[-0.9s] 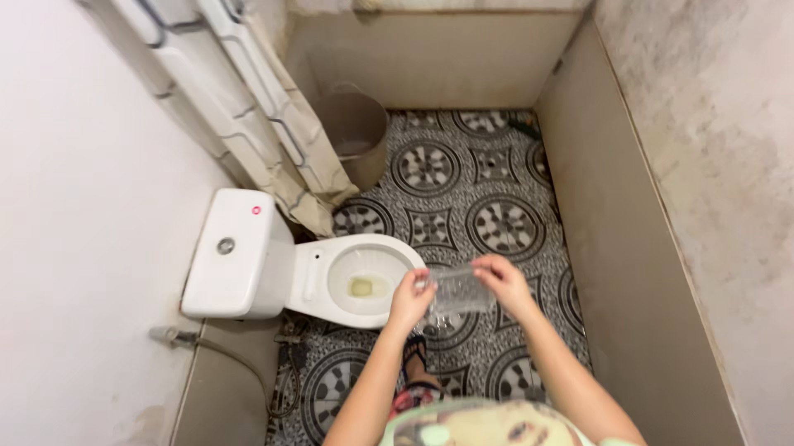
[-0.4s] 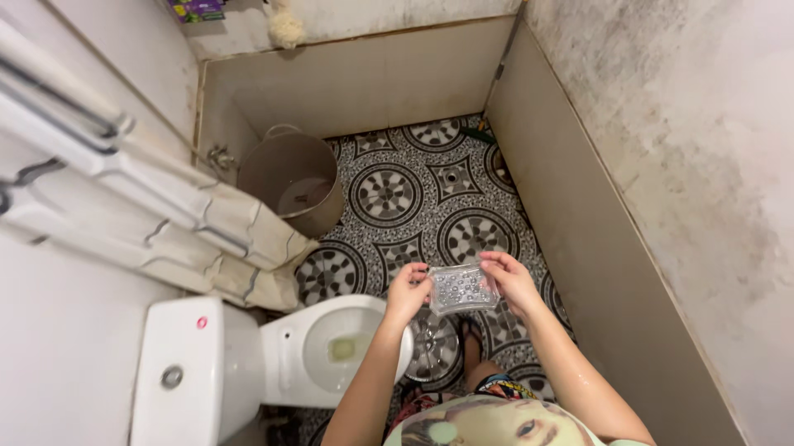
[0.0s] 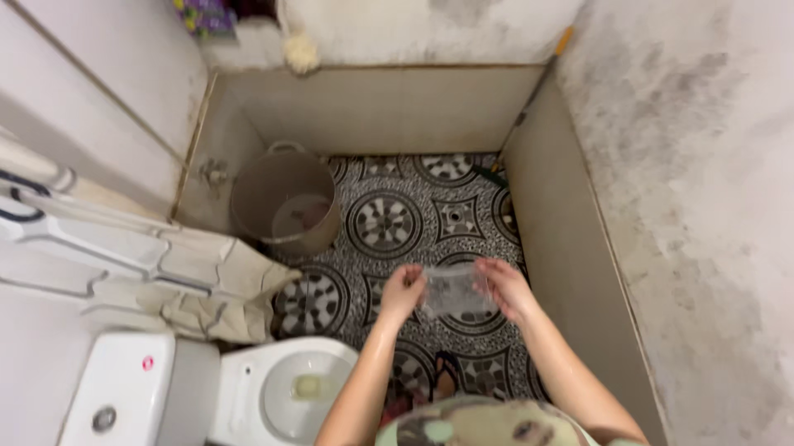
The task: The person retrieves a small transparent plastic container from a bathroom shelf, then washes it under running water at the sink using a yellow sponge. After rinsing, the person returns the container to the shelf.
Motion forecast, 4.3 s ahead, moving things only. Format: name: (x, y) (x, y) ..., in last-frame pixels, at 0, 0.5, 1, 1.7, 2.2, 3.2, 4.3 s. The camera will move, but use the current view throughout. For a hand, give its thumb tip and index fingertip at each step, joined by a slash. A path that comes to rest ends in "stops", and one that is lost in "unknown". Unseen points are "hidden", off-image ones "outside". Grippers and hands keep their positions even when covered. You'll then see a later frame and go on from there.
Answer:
small transparent plastic container: (457, 290) (436, 252) (347, 328) (172, 381) outside outside outside
left hand: (423, 277)/(421, 274) (404, 255)/(400, 249) (326, 350)/(317, 348) (156, 393)/(146, 386) outside outside outside
right hand: (484, 264)/(477, 260) (465, 234)/(456, 227) (378, 304)/(355, 300) (238, 352)/(229, 342) (89, 195)/(89, 183) (58, 147)/(40, 129) (40, 148)/(29, 141)

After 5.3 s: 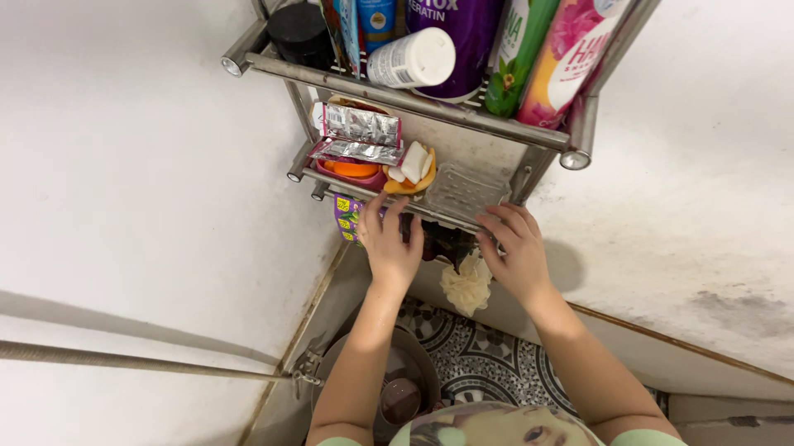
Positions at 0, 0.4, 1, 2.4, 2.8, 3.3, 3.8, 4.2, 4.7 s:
left hand: (416, 219)/(403, 200) (427, 255)/(411, 232) (477, 335)/(458, 318) (489, 324)/(475, 313) (474, 333)/(460, 324) (500, 320)/(485, 309) (459, 325)/(443, 319) (426, 416)/(409, 422) outside
right hand: (481, 234)/(480, 218) (476, 258)/(480, 230) (538, 324)/(534, 310) (542, 287)/(537, 278) (521, 307)/(516, 301) (538, 303)/(534, 298) (482, 293)/(476, 290) (414, 358)/(409, 358) outside

